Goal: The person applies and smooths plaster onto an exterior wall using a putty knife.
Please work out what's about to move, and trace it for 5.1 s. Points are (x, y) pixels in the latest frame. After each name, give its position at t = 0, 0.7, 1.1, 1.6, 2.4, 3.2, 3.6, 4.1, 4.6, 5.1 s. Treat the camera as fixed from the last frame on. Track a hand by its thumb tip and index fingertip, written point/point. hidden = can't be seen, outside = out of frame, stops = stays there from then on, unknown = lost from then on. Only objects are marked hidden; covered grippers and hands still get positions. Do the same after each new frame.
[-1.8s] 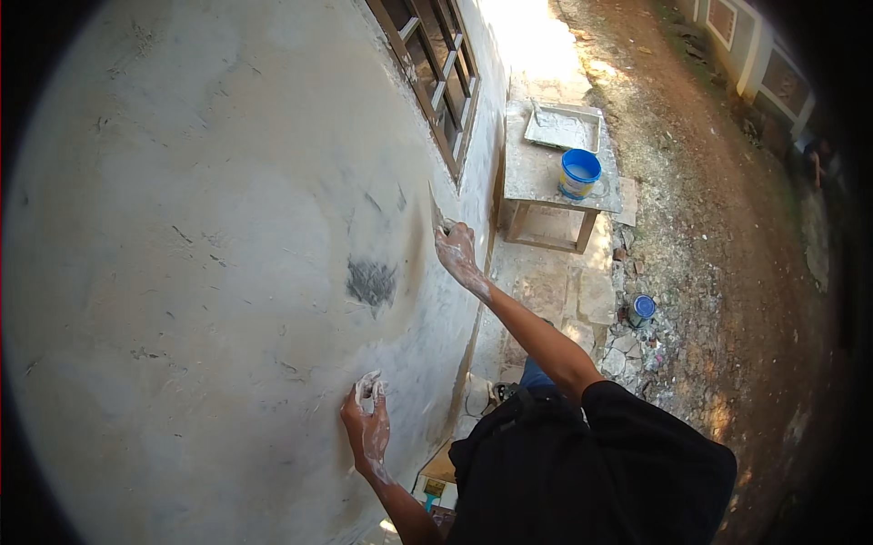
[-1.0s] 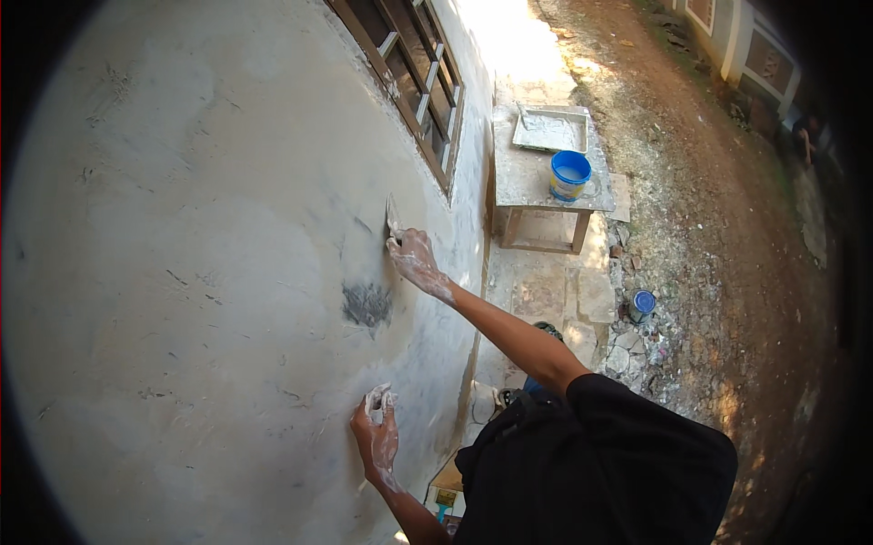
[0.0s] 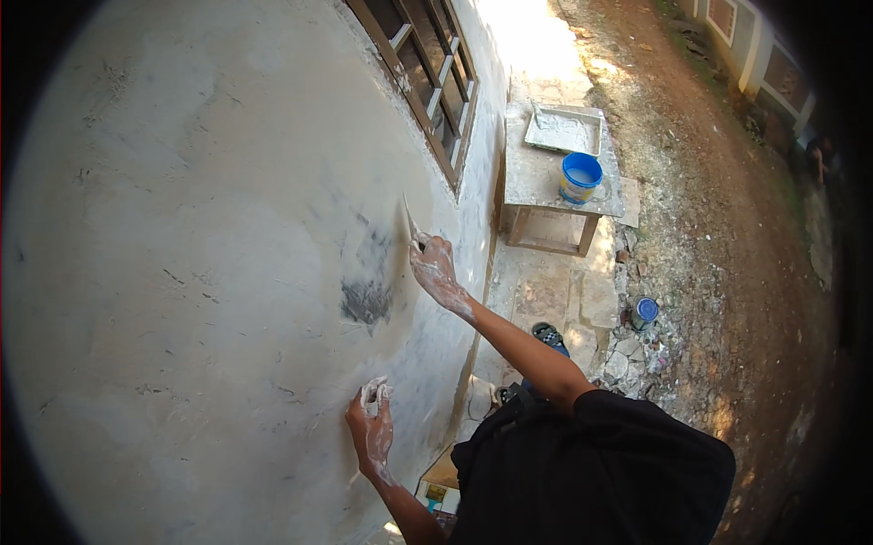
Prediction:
plaster-covered putty knife: (412, 225) (365, 275) (402, 234) (371, 307) (424, 224) (436, 185) (384, 231) (433, 245) (414, 245) (406, 298)
left hand: (384, 397)/(380, 386) (384, 397)/(381, 387) (387, 400)/(385, 391) (382, 404)/(380, 394) (382, 399)/(379, 391) (384, 402)/(383, 393) (383, 409)/(382, 400) (380, 410)/(379, 402) (385, 415)/(383, 407) (384, 419)/(380, 410)
right hand: (409, 252)/(414, 253) (368, 307)/(371, 297) (405, 271)/(411, 264) (398, 332)/(401, 320) (424, 235)/(429, 239) (435, 187)/(438, 192) (382, 255)/(392, 256) (439, 258)/(442, 263) (412, 260)/(417, 257) (406, 327)/(409, 325)

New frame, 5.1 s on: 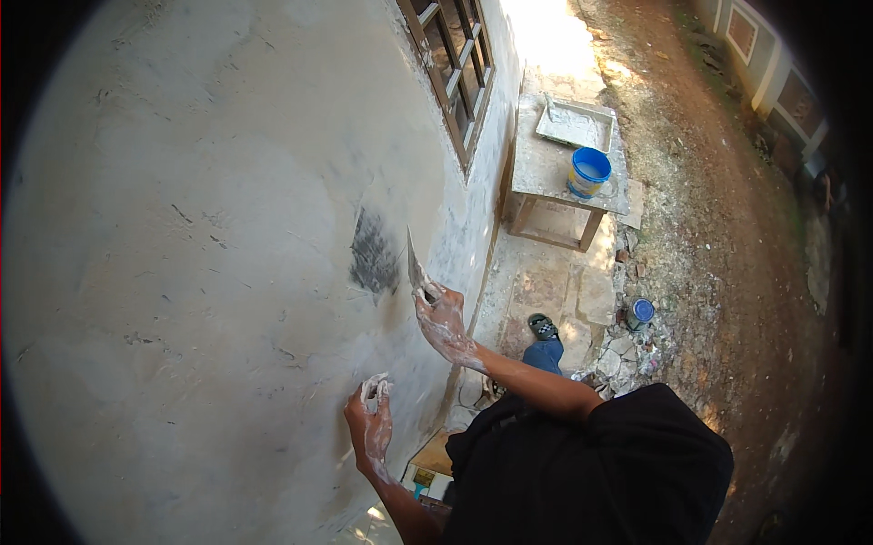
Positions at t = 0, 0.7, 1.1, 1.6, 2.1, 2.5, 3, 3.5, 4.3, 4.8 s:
plaster-covered putty knife: (416, 268) (444, 207) (448, 136) (386, 190) (386, 294) (440, 101) (366, 208) (444, 196) (391, 231) (368, 298)
right hand: (414, 298)/(416, 297) (450, 222)/(453, 218) (452, 141)/(453, 142) (382, 222)/(388, 211) (415, 324)/(409, 309) (449, 112)/(451, 100) (369, 257)/(364, 242) (457, 215)/(454, 203) (399, 270)/(395, 252) (383, 345)/(377, 334)

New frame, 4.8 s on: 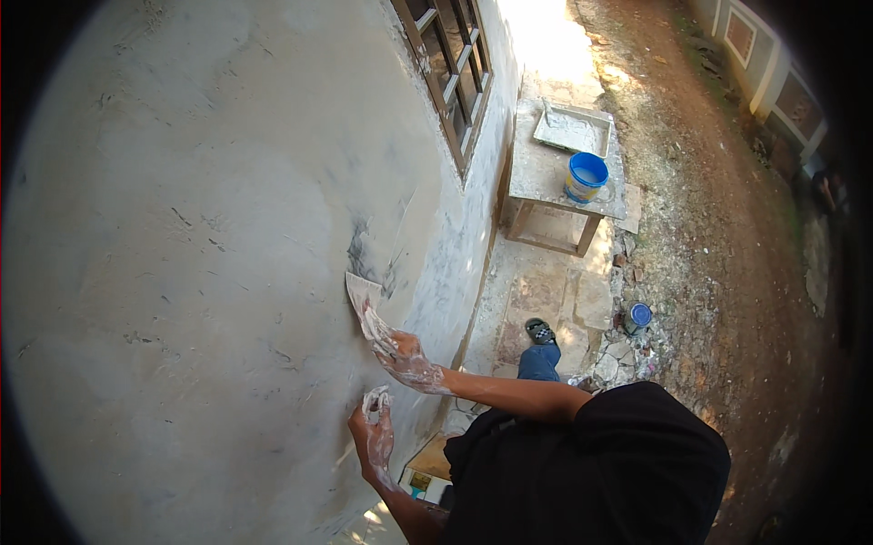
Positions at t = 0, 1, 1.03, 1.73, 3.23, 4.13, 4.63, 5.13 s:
plaster-covered putty knife: (366, 302) (397, 238) (394, 246) (459, 196) (359, 288) (437, 157) (377, 240) (382, 252)
right hand: (380, 350)/(374, 338) (402, 269)/(403, 255) (396, 282)/(396, 267) (461, 208)/(464, 196) (355, 339)/(353, 326) (436, 170)/(438, 161) (373, 284)/(376, 263) (386, 297)/(388, 288)

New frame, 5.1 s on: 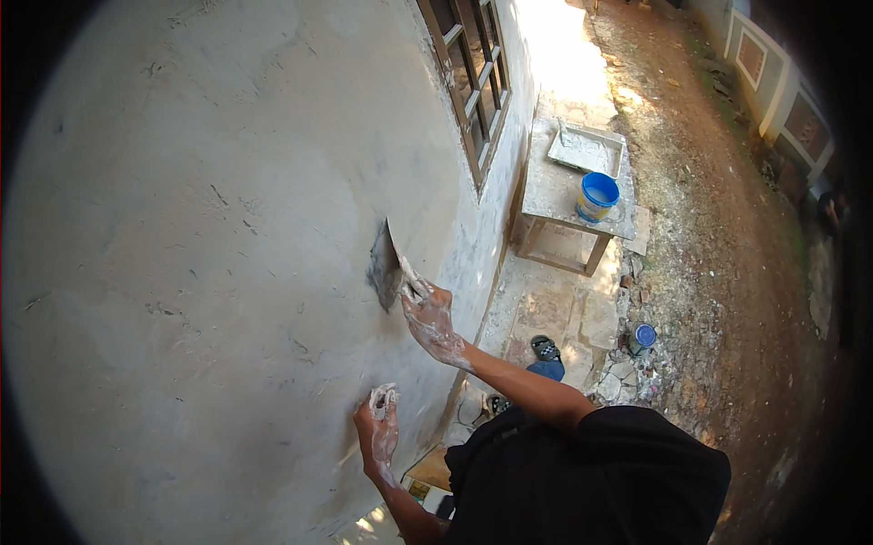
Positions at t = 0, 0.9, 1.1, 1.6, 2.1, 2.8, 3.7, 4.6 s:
plaster-covered putty knife: (401, 255) (454, 249) (472, 210) (419, 261) (392, 316) (385, 312) (450, 210) (445, 185)
right hand: (403, 299)/(405, 290) (449, 262)/(454, 261) (471, 219)/(474, 216) (417, 286)/(421, 272) (397, 355)/(400, 338) (394, 360)/(390, 348) (449, 223)/(454, 219) (440, 208)/(443, 198)

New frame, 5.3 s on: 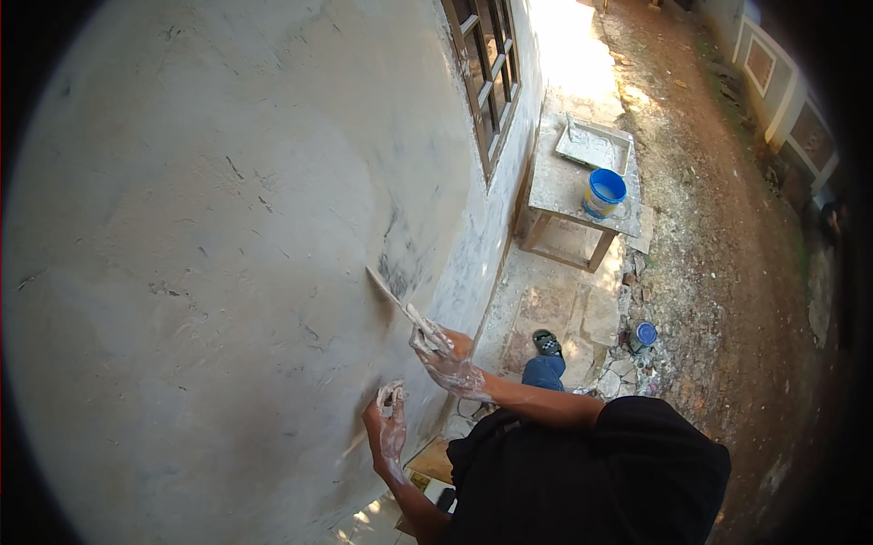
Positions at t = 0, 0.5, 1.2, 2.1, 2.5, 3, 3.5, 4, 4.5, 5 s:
plaster-covered putty knife: (400, 301) (474, 179) (409, 294) (415, 269) (427, 282) (441, 282) (443, 278) (427, 282) (431, 279) (468, 235)
left hand: (397, 396)/(396, 391) (397, 394)/(399, 387) (406, 393)/(405, 386) (412, 389)/(411, 381) (417, 380)/(417, 373) (409, 389)/(409, 382) (410, 382)/(409, 376) (382, 370)/(378, 356) (391, 378)/(386, 364) (397, 381)/(394, 368)
right hand: (414, 345)/(417, 329) (476, 189)/(480, 179) (407, 340)/(415, 312) (418, 274)/(421, 269) (433, 294)/(436, 296) (450, 285)/(453, 286) (436, 304)/(445, 305) (423, 317)/(434, 322) (433, 314)/(442, 314) (465, 234)/(471, 242)

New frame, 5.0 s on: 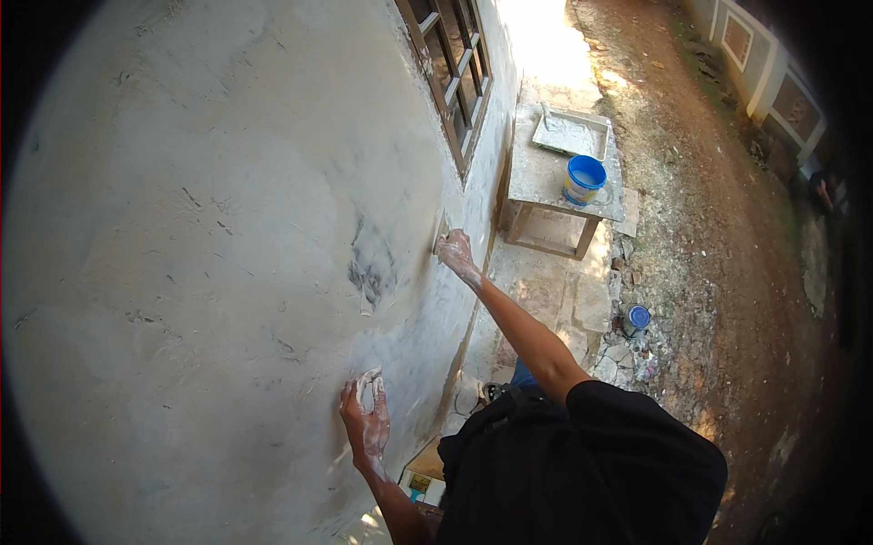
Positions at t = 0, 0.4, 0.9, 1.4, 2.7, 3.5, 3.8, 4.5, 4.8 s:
plaster-covered putty knife: (442, 236) (417, 251) (376, 309) (394, 252) (369, 292) (396, 255) (358, 282) (397, 230) (356, 269)
right hand: (439, 234)/(446, 243) (414, 267)/(421, 262) (379, 343)/(388, 337) (390, 282)/(402, 284) (366, 327)/(378, 326) (386, 294)/(398, 295) (355, 325)/(371, 323) (389, 268)/(403, 272) (355, 319)/(360, 314)

